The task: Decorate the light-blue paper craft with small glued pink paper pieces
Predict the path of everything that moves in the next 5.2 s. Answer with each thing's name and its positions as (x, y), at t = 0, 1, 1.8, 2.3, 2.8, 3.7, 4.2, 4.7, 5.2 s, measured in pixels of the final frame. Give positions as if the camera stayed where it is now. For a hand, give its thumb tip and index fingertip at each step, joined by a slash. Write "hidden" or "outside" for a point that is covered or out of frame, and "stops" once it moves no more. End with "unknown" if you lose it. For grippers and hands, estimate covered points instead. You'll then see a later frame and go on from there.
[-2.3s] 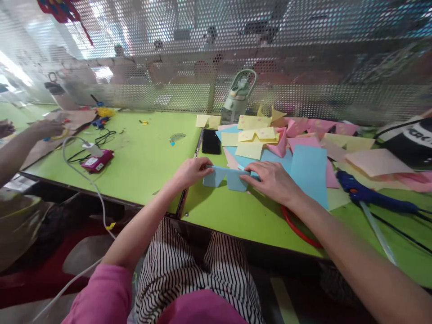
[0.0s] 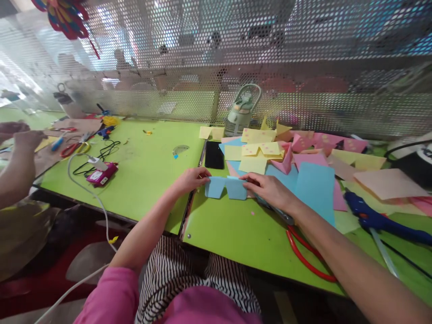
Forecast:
light-blue paper glasses craft: (225, 186) (227, 190) (227, 190) (227, 190) (227, 190) (223, 187) (223, 191) (225, 196) (222, 190)
narrow light-blue paper rectangle: (315, 189) (315, 189) (315, 189) (315, 189) (315, 189) (319, 195) (307, 196) (293, 159) (289, 163)
pink paper rectangle: (310, 158) (310, 158) (310, 158) (310, 158) (310, 158) (310, 158) (293, 158) hidden hidden
large light-blue paper sheet: (277, 174) (277, 174) (277, 174) (277, 174) (277, 174) (277, 174) (277, 174) (277, 174) (262, 184)
left hand: (208, 180)/(210, 179) (201, 166)/(204, 167) (224, 254)/(232, 253) unknown
right hand: (244, 182)/(239, 183) (255, 179)/(250, 176) (424, 249)/(406, 244) (417, 243)/(403, 237) (368, 225)/(353, 224) (305, 201)/(320, 187) (310, 184)/(312, 180) (305, 158)/(306, 157) (282, 199)/(275, 189)

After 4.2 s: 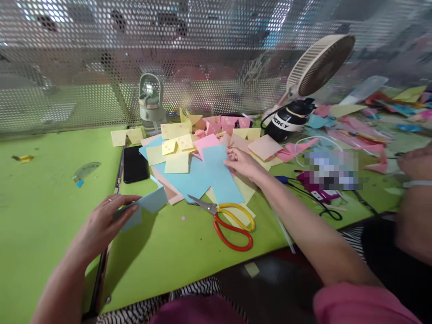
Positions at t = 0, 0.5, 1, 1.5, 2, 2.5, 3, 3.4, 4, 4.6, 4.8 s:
narrow light-blue paper rectangle: (221, 174) (206, 143) (203, 148) stops
large light-blue paper sheet: (192, 181) (192, 181) (184, 178) (180, 168) (178, 172) stops
left hand: (138, 206)/(140, 201) (138, 208)/(142, 204) (134, 201)/(139, 199) (131, 200)/(137, 198) (133, 201)/(143, 199) (136, 202)/(144, 200) stops
right hand: (222, 162)/(223, 157) (213, 140)/(215, 138) (205, 184)/(198, 176) (200, 170)/(199, 172) (202, 183)/(208, 187) (203, 184)/(209, 187) (206, 188)/(212, 188) (223, 173)/(225, 174) (228, 193)/(233, 195) (221, 188)/(229, 190) (208, 191)/(217, 187)

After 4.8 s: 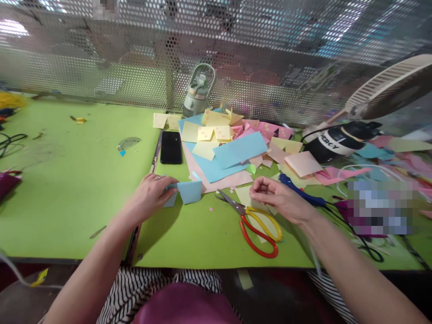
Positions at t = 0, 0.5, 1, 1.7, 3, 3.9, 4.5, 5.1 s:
narrow light-blue paper rectangle: (240, 149) (240, 149) (240, 149) (240, 149) (240, 149) (241, 160) (243, 167) (207, 151)
pink paper rectangle: hidden hidden hidden hidden hidden (257, 142) (267, 132) (265, 187)
left hand: (174, 187)/(177, 186) (170, 180)/(179, 177) (172, 182)/(180, 180) (170, 181)/(175, 181) (169, 180)/(175, 178) (225, 149)/(221, 135) (229, 168)/(224, 164) (259, 160)/(249, 173)
right hand: (248, 193)/(254, 191) (189, 187)/(194, 186) (191, 186)/(196, 185) (259, 193)/(258, 196) (244, 197)/(242, 200) (258, 144)/(260, 140) (279, 127)/(276, 126) (289, 163)/(282, 158)

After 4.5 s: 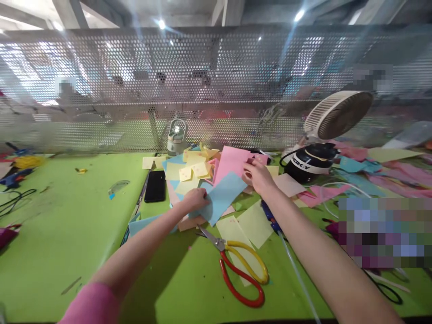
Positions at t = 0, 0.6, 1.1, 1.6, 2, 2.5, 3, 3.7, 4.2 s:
narrow light-blue paper rectangle: (223, 195) (185, 185) stops
pink paper rectangle: (233, 163) (218, 208) (185, 287) (186, 253) (186, 244) (185, 248) (184, 255) (183, 264) (185, 253)
left hand: (208, 198)/(204, 195) (196, 194)/(201, 204) (132, 314)/(148, 307) (154, 316)/(166, 302) (159, 299)/(164, 298) (159, 302)/(161, 302) (155, 310)/(159, 311) (155, 322)/(163, 302) (183, 321)/(188, 288)
right hand: (240, 158)/(239, 157) (220, 194)/(224, 189) outside (185, 307)/(180, 293) (186, 294)/(183, 294) (186, 293)/(181, 299) (193, 294)/(182, 296) (199, 315)/(187, 300) outside/(187, 296)

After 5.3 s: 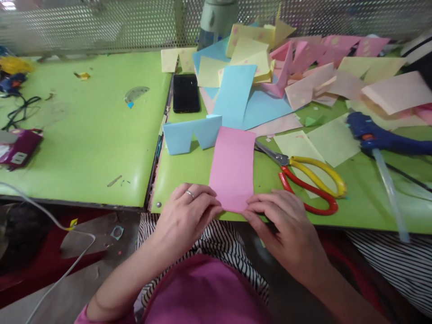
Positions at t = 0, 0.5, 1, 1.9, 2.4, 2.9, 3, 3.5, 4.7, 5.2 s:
left hand: (221, 204)/(218, 205) (217, 201)/(213, 204) (208, 204)/(209, 208) (213, 231)/(231, 215) (164, 218)/(167, 220) unknown
right hand: (247, 208)/(247, 213) (245, 207)/(250, 214) (245, 207)/(250, 212) (251, 208)/(246, 206) (217, 242)/(210, 245) (170, 223)/(170, 217) (166, 223)/(164, 216) (146, 270)/(142, 260) unknown

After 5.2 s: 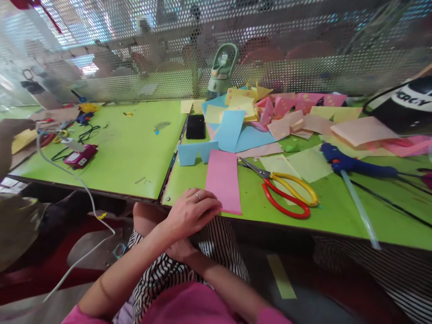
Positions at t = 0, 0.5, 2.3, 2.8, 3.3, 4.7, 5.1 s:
pink paper rectangle: (223, 181) (222, 178) (227, 170) stops

